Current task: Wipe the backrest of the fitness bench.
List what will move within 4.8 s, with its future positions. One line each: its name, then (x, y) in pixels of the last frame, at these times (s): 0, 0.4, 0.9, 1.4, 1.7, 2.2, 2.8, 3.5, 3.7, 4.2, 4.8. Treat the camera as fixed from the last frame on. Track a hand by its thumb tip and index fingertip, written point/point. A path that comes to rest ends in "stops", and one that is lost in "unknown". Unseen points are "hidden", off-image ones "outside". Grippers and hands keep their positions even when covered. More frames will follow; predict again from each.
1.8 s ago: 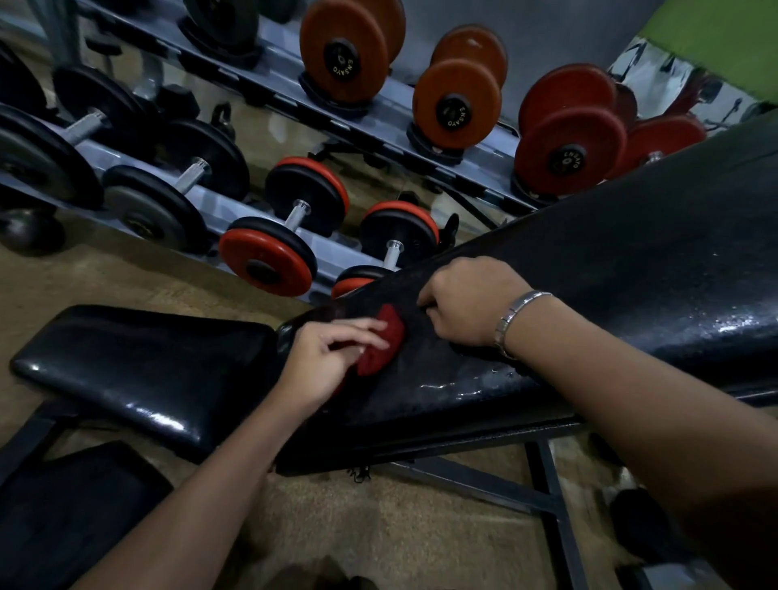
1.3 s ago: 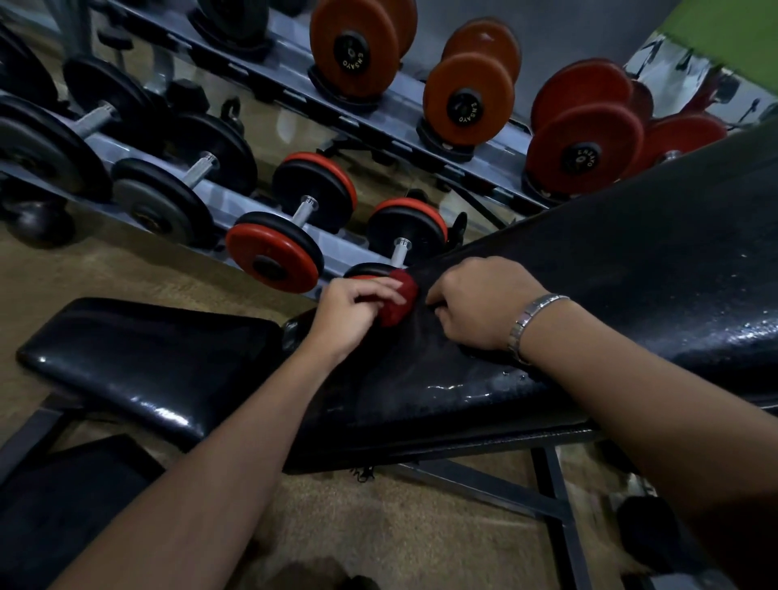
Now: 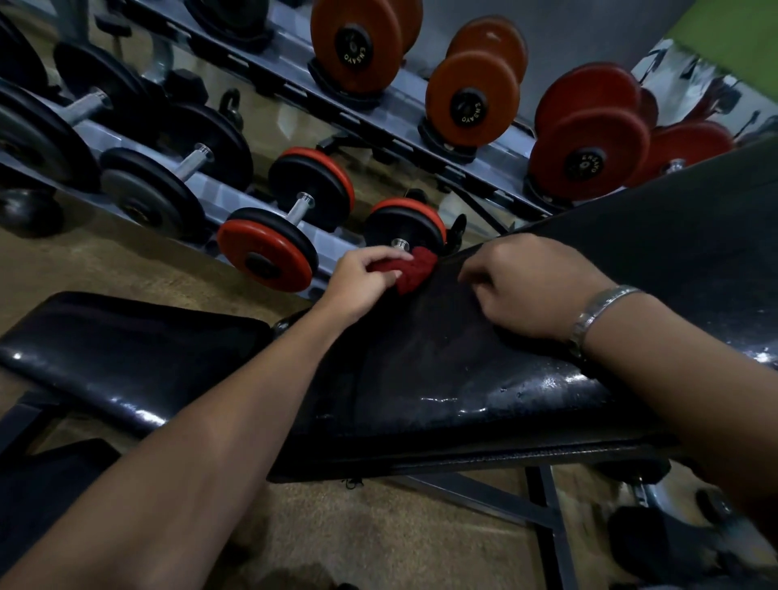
small red towel: (408, 269) (404, 267) (437, 269) (442, 281) (450, 304) (442, 320) (474, 359) (505, 379) (457, 376) (513, 353) (511, 372)
left hand: (396, 277)/(409, 258) (395, 272)/(413, 259) (419, 285)/(446, 270) (422, 292)/(442, 279) (426, 321)/(447, 309) (422, 329)/(444, 319) (450, 372)/(478, 360) (467, 392)/(507, 386) (427, 385)/(466, 380) (481, 369)/(523, 362) (469, 376)/(517, 380)
right hand: (479, 283)/(462, 287) (485, 281)/(472, 284) (490, 284)/(477, 286) (491, 284)/(475, 286) (503, 286)/(490, 287) (533, 287)/(509, 288) (524, 292)/(510, 291) (529, 297)/(511, 290) (533, 302)/(514, 294) (569, 293)/(539, 286) (595, 282)/(559, 279)

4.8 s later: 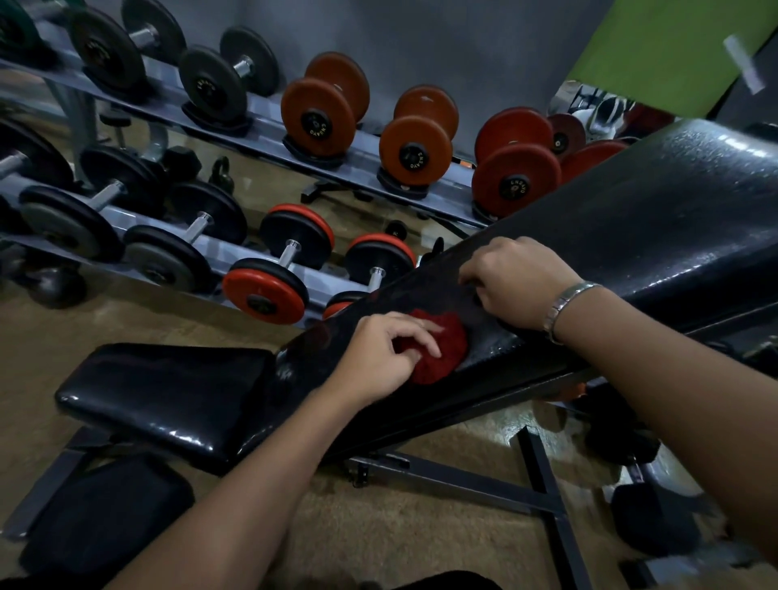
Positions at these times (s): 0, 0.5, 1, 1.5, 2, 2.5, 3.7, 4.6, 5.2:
small red towel: (436, 347) (439, 320) (436, 342) (422, 294) (449, 272) (433, 271) (466, 237) (453, 259) (486, 278)
left hand: (411, 354)/(438, 350) (424, 332)/(443, 319) (424, 354)/(442, 334) (412, 300)/(432, 286) (434, 287)/(454, 269) (415, 285)/(436, 271) (440, 248)/(466, 237) (448, 264)/(458, 247) (471, 290)/(491, 280)
right hand: (481, 278)/(463, 279) (477, 281)/(468, 283) (470, 282)/(467, 285) (477, 280)/(476, 280) (477, 276)/(471, 277) (482, 254)/(480, 254) (494, 231)/(490, 232) (495, 246)/(492, 244) (514, 250)/(509, 253)

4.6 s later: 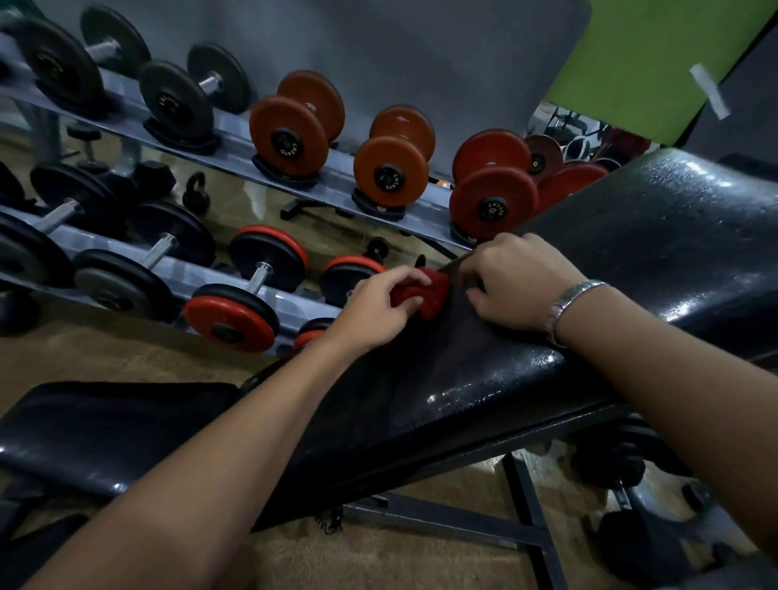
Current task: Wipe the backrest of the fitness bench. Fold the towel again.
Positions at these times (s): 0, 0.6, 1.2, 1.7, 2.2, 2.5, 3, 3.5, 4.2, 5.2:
small red towel: (424, 293) (458, 318) (393, 382) (376, 396) (349, 384) (340, 376) (300, 372) (302, 387) (333, 403) (336, 383)
left hand: (418, 298)/(429, 281) (442, 330)/(463, 321) (391, 341)/(397, 353) (345, 337)/(356, 346) (319, 372)/(312, 334) (308, 397)/(326, 361) (299, 336)/(313, 332) (271, 331)/(286, 338) (303, 328)/(335, 345) (324, 345)/(336, 346)
right hand: (467, 283)/(464, 279) (486, 289)/(482, 291) (446, 326)/(429, 315) (390, 402)/(376, 343) (369, 356)/(379, 320) (358, 351)/(353, 316) (264, 397)/(306, 353) (356, 336)/(347, 350) (351, 345)/(341, 345) (378, 343)/(350, 315)

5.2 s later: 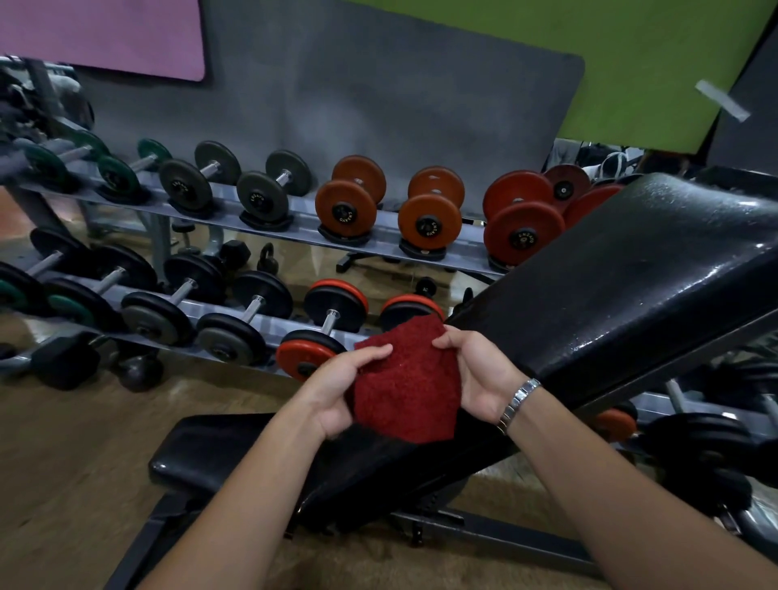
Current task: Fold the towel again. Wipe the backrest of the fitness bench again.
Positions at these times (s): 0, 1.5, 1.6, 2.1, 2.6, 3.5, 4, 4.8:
small red towel: (407, 381) (401, 341) (410, 349) (476, 392) (471, 377) (477, 357) (486, 354) (484, 327)
left hand: (397, 352)/(404, 356) (349, 321)/(389, 312) (349, 333)/(375, 307) (472, 378)/(466, 343) (506, 379)/(478, 344) (505, 356)/(488, 323) (499, 363)/(497, 329) (485, 338)/(488, 311)
right hand: (434, 349)/(412, 332) (425, 327)/(419, 295) (428, 329)/(429, 296) (491, 318)/(483, 294) (522, 316)/(515, 312) (519, 322)/(518, 326) (531, 315)/(522, 312) (545, 314)/(534, 312)

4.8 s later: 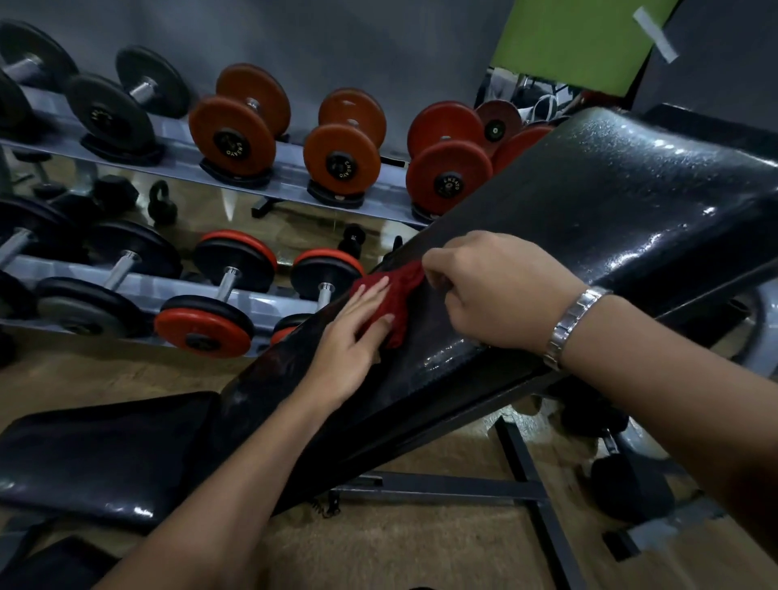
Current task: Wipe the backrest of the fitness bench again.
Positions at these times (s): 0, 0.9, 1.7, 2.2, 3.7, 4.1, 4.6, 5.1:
small red towel: (388, 300) (390, 280) (406, 254) (431, 257) (500, 300) (496, 275) (457, 258) (461, 221)
left hand: (388, 313)/(393, 280) (389, 286)/(398, 268) (414, 248)/(420, 243) (428, 271)/(442, 239) (500, 335)/(527, 290) (486, 308)/(512, 267) (445, 267)/(458, 233) (457, 220)/(464, 203)
right hand: (454, 290)/(442, 288) (462, 284)/(457, 281) (455, 276)/(459, 276) (486, 246)/(487, 250) (557, 228)/(535, 237) (558, 219)/(538, 225) (530, 208)/(520, 216) (527, 194)/(520, 196)

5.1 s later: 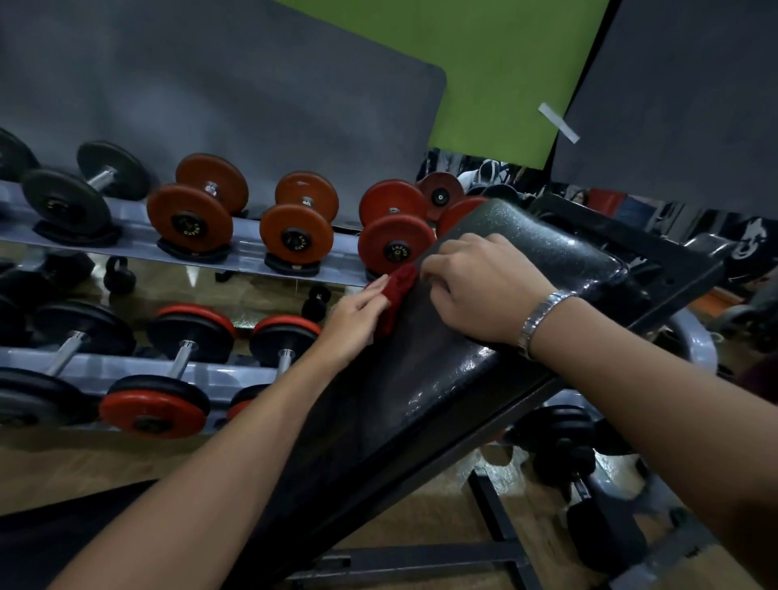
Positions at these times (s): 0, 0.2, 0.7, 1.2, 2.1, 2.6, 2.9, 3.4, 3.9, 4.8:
small red towel: (394, 298) (387, 318) (403, 299) (384, 320) (401, 261) (381, 279) (400, 261) (429, 248) (440, 225) (459, 224)
left hand: (389, 299)/(396, 282) (377, 323)/(399, 312) (394, 302)/(415, 293) (341, 270)/(363, 257) (353, 328)/(363, 287) (355, 331)/(348, 281) (371, 312)/(376, 305) (398, 300)/(394, 286) (398, 299)/(396, 276) (437, 273)/(439, 254)
right hand: (435, 283)/(433, 282) (436, 279)/(433, 282) (440, 281)/(432, 276) (379, 334)/(394, 282) (391, 275)/(401, 261) (378, 291)/(385, 275) (402, 272)/(408, 256) (440, 261)/(437, 255) (447, 234)/(449, 231) (473, 231)/(472, 228)

